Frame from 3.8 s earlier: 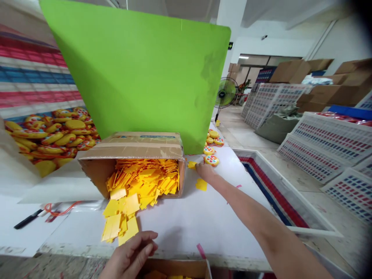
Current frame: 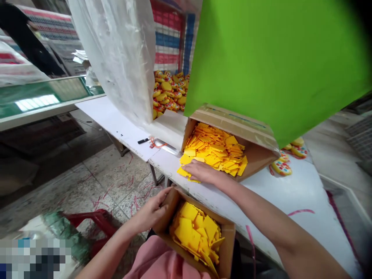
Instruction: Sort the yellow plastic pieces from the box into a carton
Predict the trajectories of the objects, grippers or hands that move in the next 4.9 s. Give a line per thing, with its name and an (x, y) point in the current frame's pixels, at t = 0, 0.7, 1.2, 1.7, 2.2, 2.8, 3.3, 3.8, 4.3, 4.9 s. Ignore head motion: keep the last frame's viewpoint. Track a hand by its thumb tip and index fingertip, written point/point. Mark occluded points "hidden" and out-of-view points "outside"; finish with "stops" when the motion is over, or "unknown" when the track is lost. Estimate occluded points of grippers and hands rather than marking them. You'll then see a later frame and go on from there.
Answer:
small open cardboard carton: (195, 234) (206, 226) stops
bunch of yellow plastic pieces: hidden hidden hidden (192, 162) (190, 164) (210, 211) hidden hidden hidden hidden
yellow plastic piece: hidden hidden hidden hidden (210, 181) (210, 181) (209, 186) (216, 195) hidden hidden
left hand: (168, 207)/(176, 188) (191, 180)/(190, 170) (193, 184)/(193, 172) (193, 164)/(190, 160) (189, 168)/(187, 161) (209, 211)/(210, 197) (194, 194)/(204, 176) (188, 176)/(201, 175) (205, 240)/(220, 236) (208, 194)/(215, 195)
right hand: (189, 177)/(182, 172) (208, 193)/(201, 178) (197, 184)/(193, 164) (214, 187)/(213, 166) (221, 214)/(208, 197) (221, 185)/(216, 180) (210, 203)/(208, 185) (221, 202)/(212, 187) (233, 163)/(225, 157) (234, 157)/(229, 156)

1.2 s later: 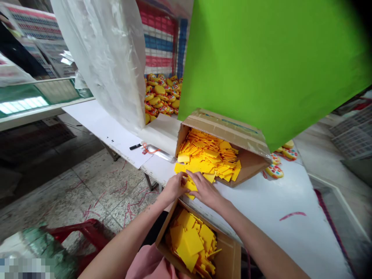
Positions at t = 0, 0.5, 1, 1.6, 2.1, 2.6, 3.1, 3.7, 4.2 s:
bunch of yellow plastic pieces: hidden (186, 169) (184, 170) (203, 225) hidden hidden hidden hidden hidden
yellow plastic piece: hidden hidden (204, 189) (204, 189) (203, 193) (211, 203) hidden hidden hidden
left hand: (187, 192)/(187, 179) (187, 171)/(184, 167) (183, 174)/(181, 168) (202, 225)/(204, 209) (188, 202)/(199, 183) (182, 185)/(195, 183) (198, 257)/(214, 251) (202, 205)/(209, 205) (210, 162)/(217, 157)
right hand: (191, 192)/(187, 171) (208, 196)/(207, 173) (215, 227)/(202, 207) (215, 194)/(210, 188) (205, 212)/(202, 192) (215, 210)/(206, 195) (227, 169)/(219, 163) (228, 163)/(222, 162) (217, 258)/(204, 248)

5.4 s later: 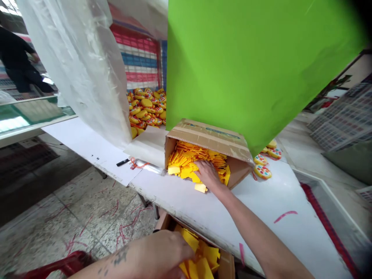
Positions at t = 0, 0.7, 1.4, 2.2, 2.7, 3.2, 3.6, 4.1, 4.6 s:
bunch of yellow plastic pieces: hidden (202, 176) (207, 182) (215, 221) hidden hidden hidden hidden hidden
yellow plastic piece: hidden hidden (163, 205) (168, 194) (166, 192) hidden hidden hidden hidden
bunch of yellow plastic pieces: hidden hidden hidden hidden hidden (201, 174) (212, 173) hidden hidden
right hand: (197, 171)/(193, 164) (204, 178)/(204, 170) (209, 185)/(212, 173) (222, 236)/(208, 208) (213, 199)/(205, 191) (201, 168)/(205, 160) (217, 176)/(212, 161) (227, 241)/(213, 219) (218, 206)/(210, 197)

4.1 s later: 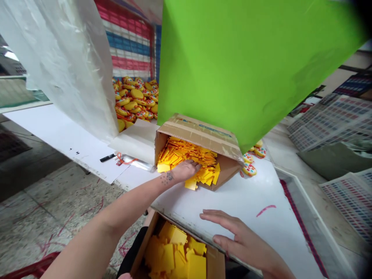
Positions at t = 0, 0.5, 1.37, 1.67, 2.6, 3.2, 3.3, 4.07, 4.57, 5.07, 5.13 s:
bunch of yellow plastic pieces: hidden (191, 158) (180, 194) (180, 197) hidden hidden hidden hidden hidden hidden hidden
bunch of yellow plastic pieces: hidden hidden (197, 176) (208, 219) hidden hidden hidden hidden hidden hidden hidden
bunch of yellow plastic pieces: hidden hidden hidden hidden (197, 175) (204, 178) (207, 183) (214, 196) (217, 212) hidden hidden
left hand: (196, 169)/(201, 168) (187, 153)/(188, 148) (180, 206)/(184, 205) (178, 207)/(183, 191) outside (189, 172)/(191, 168) (189, 171)/(191, 170) (195, 192)/(196, 188) (192, 172)/(194, 171) unknown
right hand: (214, 239)/(202, 216) (207, 204)/(200, 195) (200, 182)/(194, 178) (212, 216)/(203, 200) (205, 175)/(197, 170) (211, 179)/(207, 176) (215, 183)/(211, 181) (216, 194)/(215, 193) (219, 202)/(216, 204) (217, 233)/(205, 225) (217, 232)/(206, 224)

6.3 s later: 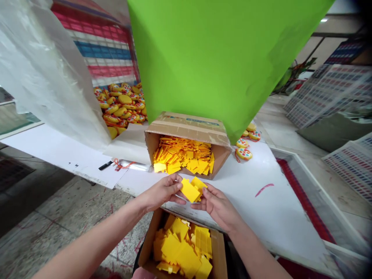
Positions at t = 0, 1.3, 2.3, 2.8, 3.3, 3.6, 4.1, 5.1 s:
bunch of yellow plastic pieces: hidden (197, 167) (209, 191) hidden hidden hidden hidden hidden
left hand: (187, 186)/(182, 185) (185, 193)/(193, 191) (186, 172)/(189, 173) (205, 162)/(201, 157) (198, 160)/(199, 156) (183, 204)/(192, 199) (185, 209)/(191, 204) (204, 179)/(197, 177)
right hand: (202, 190)/(194, 186) (200, 181)/(196, 172) (215, 188)/(211, 182) (207, 220)/(198, 209) (211, 207)/(203, 198) (201, 182)/(197, 173) (193, 173)/(192, 164) (209, 181)/(209, 176)

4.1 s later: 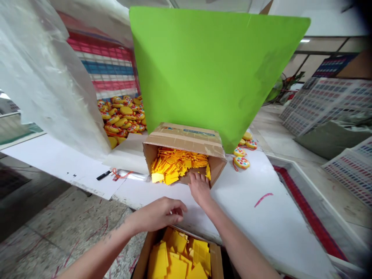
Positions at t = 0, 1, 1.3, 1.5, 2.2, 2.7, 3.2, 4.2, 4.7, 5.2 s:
yellow plastic piece: hidden (200, 189) (195, 188) (189, 211) hidden hidden hidden hidden hidden hidden
small bunch of yellow plastic pieces: hidden (209, 188) (207, 190) (211, 192) (217, 198) (213, 196) (210, 196) (202, 195) (205, 197) (210, 197)
left hand: (182, 220)/(187, 216) (201, 189)/(195, 186) (196, 187)/(191, 185) (189, 206)/(190, 204) (199, 214)/(201, 198) (196, 210)/(195, 200) (202, 204)/(200, 197) (192, 223)/(196, 219) (203, 166)/(203, 166) (194, 228)/(193, 225)
right hand: (191, 183)/(190, 173) (206, 190)/(206, 186) (209, 190)/(207, 186) (216, 191)/(215, 188) (222, 196)/(221, 196) (217, 196)/(217, 196) (212, 197)/(213, 197) (205, 197)/(207, 197) (207, 198)/(207, 198) (211, 196)/(210, 198)

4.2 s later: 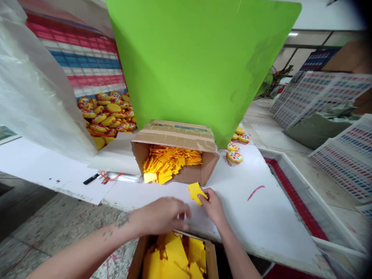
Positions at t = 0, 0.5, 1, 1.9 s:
small bunch of yellow plastic pieces: (197, 193) (200, 195) (204, 194) (204, 195)
left hand: (186, 224)/(190, 219) (196, 163)/(197, 163) (187, 230)/(187, 227) (187, 160)/(186, 164)

